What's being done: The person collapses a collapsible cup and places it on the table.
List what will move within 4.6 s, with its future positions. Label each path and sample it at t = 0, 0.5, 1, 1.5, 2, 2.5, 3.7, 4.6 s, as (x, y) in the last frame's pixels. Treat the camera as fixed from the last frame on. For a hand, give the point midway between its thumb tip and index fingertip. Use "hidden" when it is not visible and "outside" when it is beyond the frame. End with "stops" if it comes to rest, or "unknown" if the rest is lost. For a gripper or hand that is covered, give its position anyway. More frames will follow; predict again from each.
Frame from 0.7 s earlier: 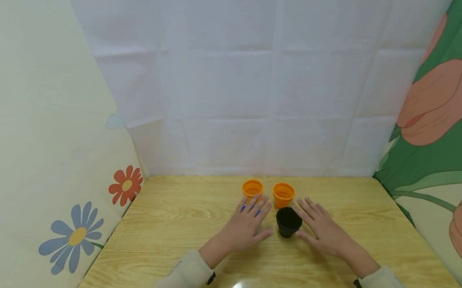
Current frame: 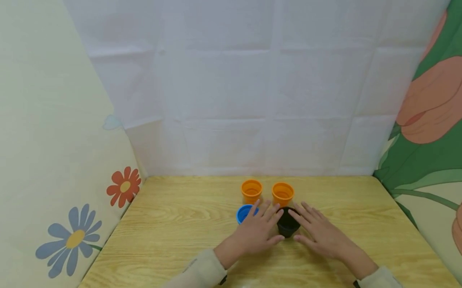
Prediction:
black collapsible cup: (288, 222) (288, 222) (288, 227) (285, 233) (286, 234) (283, 229) (280, 227) (278, 233)
left hand: (268, 221) (266, 221) (269, 215) (265, 219) (263, 220) (261, 219) (256, 219) (253, 219)

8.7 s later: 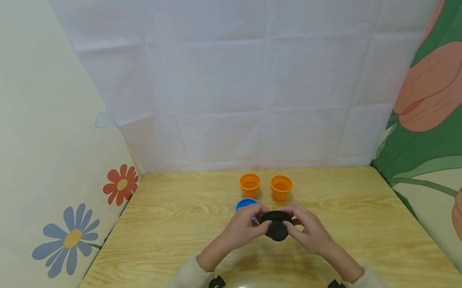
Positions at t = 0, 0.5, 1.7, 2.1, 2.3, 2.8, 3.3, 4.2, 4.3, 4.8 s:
black collapsible cup: (276, 225) (275, 221) (277, 215) (277, 215) (277, 215) (277, 216) (277, 214) (276, 218) stops
left hand: (256, 218) (254, 215) (256, 209) (257, 210) (256, 208) (258, 210) (257, 209) (252, 206) (250, 202) (250, 206)
right hand: (265, 216) (266, 210) stops

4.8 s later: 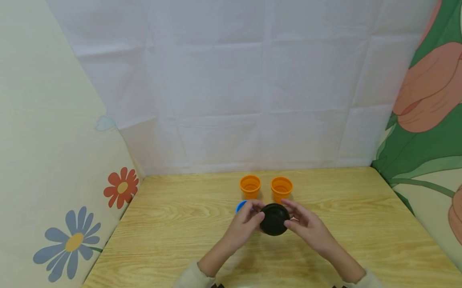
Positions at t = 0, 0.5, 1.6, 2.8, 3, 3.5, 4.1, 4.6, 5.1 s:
black collapsible cup: (274, 219) (276, 226) (278, 228) (278, 224) (279, 224) (279, 215) (285, 216) (288, 220) (294, 217)
left hand: (250, 208) (257, 213) (258, 217) (257, 214) (258, 214) (259, 212) (263, 222) (267, 229) (268, 209)
right hand: (267, 209) (267, 211) (264, 214) (267, 213) (267, 213) (274, 207) (276, 206) (277, 209) (284, 206)

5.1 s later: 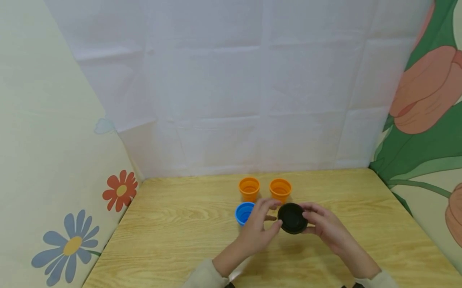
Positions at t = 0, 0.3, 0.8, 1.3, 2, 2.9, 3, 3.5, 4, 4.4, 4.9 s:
black collapsible cup: (292, 218) (294, 216) (300, 216) (307, 218) (312, 222) stops
left hand: (267, 211) (270, 209) (277, 211) (282, 214) (288, 218) (287, 215) (287, 215) (273, 213) (244, 215) (232, 216) (228, 217)
right hand: (283, 207) (286, 207) (290, 206) (297, 209) (302, 215) (304, 207) (301, 206) (286, 201) (270, 202) (257, 207) (244, 212)

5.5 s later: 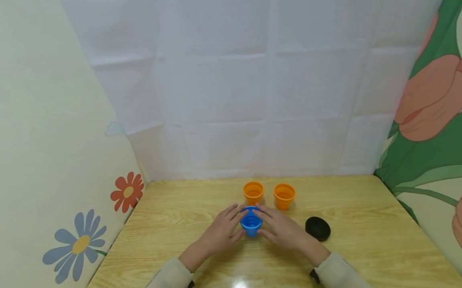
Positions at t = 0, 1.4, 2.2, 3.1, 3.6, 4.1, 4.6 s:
blue collapsible cup: (251, 221) (258, 238) (264, 239) (263, 230) (262, 229) (260, 226) (259, 225)
left hand: (232, 219) (238, 224) (242, 230) (242, 223) stops
right hand: (240, 219) (247, 227) (252, 226) (252, 220) stops

